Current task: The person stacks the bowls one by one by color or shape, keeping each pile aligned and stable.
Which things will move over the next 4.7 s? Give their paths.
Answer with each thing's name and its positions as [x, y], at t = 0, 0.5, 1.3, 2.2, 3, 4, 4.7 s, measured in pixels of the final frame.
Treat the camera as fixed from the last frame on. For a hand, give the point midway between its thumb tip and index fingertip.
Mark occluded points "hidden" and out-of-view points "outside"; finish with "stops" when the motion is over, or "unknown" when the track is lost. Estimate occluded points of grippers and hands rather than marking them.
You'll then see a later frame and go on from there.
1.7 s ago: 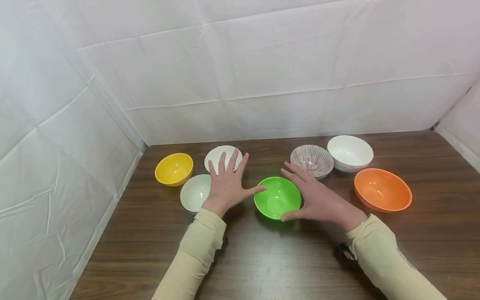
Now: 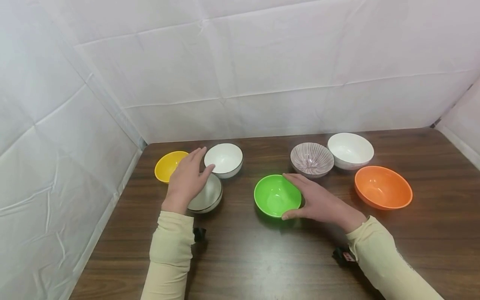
white bowl with dark rim: [202, 193] [202, 193] [202, 193] [202, 193] [202, 192] [208, 196] [217, 195]
left hand: [214, 157] [200, 166] [199, 170] [196, 176] [195, 177] [202, 179] [210, 178]

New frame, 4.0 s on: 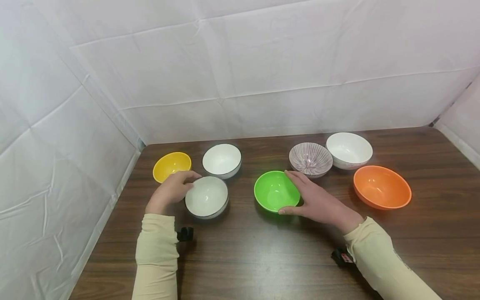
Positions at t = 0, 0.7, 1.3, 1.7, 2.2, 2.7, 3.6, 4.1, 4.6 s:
white bowl with dark rim: [206, 197] [216, 196] [227, 193] [236, 192] [244, 189] [251, 181] [269, 183] [273, 183] [277, 184]
left hand: [201, 180] [209, 178] [218, 177] [224, 176] [231, 174] [237, 169] [251, 170] [264, 181] [266, 182]

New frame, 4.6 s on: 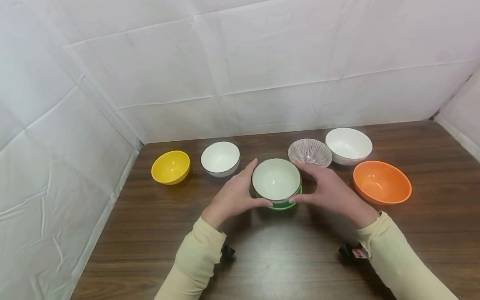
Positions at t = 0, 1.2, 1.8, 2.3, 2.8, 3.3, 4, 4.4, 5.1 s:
right hand: [291, 180] [293, 187] [293, 187] [293, 187] [295, 186] [298, 183] [306, 172] [315, 162] [322, 161]

